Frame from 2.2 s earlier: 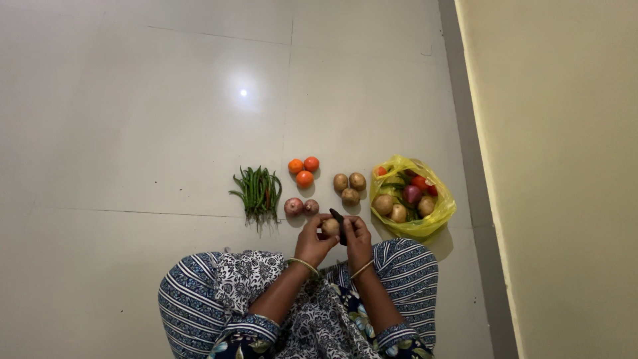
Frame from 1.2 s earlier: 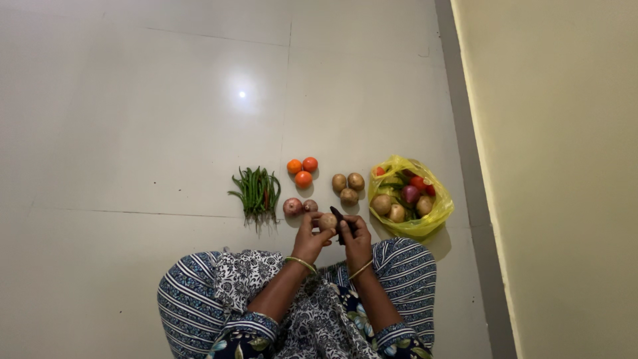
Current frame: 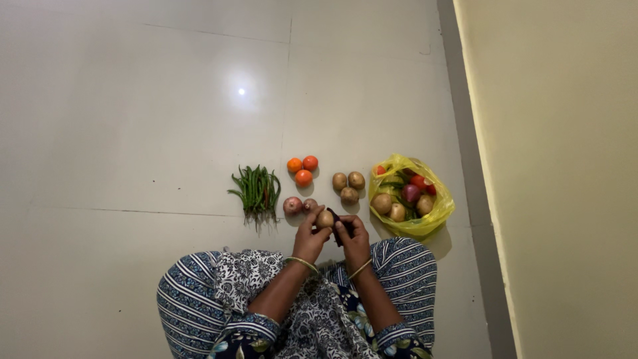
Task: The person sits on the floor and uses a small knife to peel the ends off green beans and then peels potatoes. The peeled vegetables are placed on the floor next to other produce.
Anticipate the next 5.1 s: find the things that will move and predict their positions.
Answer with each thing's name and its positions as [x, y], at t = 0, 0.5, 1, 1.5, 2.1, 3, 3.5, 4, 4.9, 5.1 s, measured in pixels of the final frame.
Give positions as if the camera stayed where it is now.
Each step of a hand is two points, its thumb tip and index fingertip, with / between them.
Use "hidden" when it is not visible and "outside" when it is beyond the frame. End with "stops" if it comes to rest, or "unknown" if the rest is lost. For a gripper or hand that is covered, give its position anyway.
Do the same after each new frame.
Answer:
light brown potato: [325, 219] [332, 223] [323, 218] [339, 231] [325, 223] [323, 219] [313, 213] [338, 228] [321, 220] [327, 223]
left hand: [330, 230]/[325, 208] [335, 233]/[330, 211] [328, 227]/[320, 206] [341, 244]/[337, 219] [334, 231]/[321, 214] [331, 226]/[315, 210] [322, 220]/[304, 205] [343, 238]/[333, 217] [330, 227]/[315, 211] [335, 233]/[323, 213]
right hand: [338, 223]/[338, 221] [347, 218]/[342, 218] [337, 224]/[338, 223] [353, 218]/[347, 218] [337, 224]/[338, 220] [342, 220]/[339, 221] [346, 225]/[343, 231] [354, 217]/[349, 219] [339, 227]/[337, 215] [344, 225]/[340, 214]

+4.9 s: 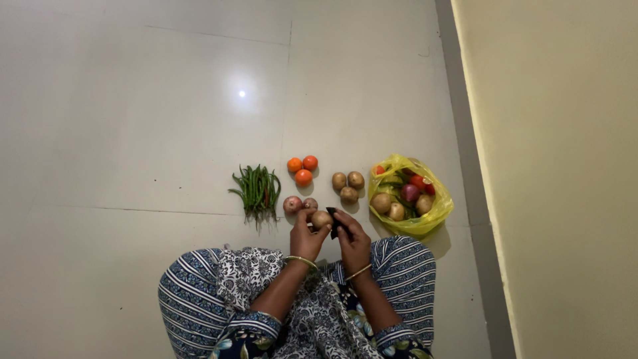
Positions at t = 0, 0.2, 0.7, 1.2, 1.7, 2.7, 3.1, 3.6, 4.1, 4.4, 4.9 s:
right hand: [339, 227]/[337, 214] [344, 224]/[340, 213] [344, 223]/[338, 211] [342, 229]/[339, 212] [337, 233]/[335, 216] [340, 223]/[336, 211] [336, 229]/[338, 213] [329, 234]/[331, 214] [341, 224]/[338, 209] [333, 229]/[334, 210] [338, 223]/[332, 210]

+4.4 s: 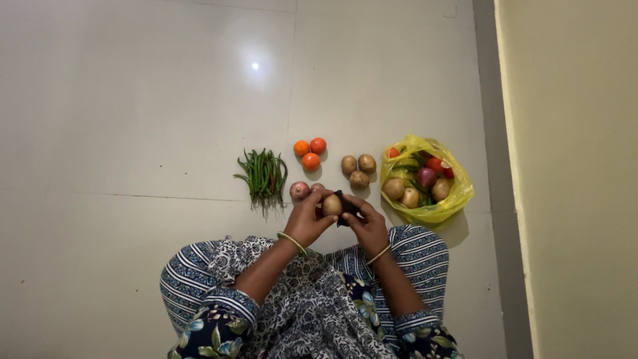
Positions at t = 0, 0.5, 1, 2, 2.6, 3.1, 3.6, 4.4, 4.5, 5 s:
light brown potato: [332, 205] [334, 211] [334, 211] [334, 210] [339, 215] [328, 207] [340, 217] [329, 210] [334, 214] [335, 206]
left hand: [337, 218]/[332, 194] [339, 223]/[333, 196] [340, 224]/[330, 201] [341, 224]/[331, 199] [344, 228]/[337, 202] [336, 219]/[324, 195] [344, 230]/[338, 205] [336, 222]/[327, 199] [339, 226]/[332, 202] [339, 218]/[329, 195]
right hand: [344, 215]/[345, 195] [349, 209]/[343, 196] [348, 210]/[343, 199] [349, 212]/[344, 203] [353, 210]/[347, 202] [346, 216]/[345, 207] [353, 208]/[348, 202] [344, 216]/[344, 208] [347, 214]/[346, 206] [351, 208]/[348, 202]

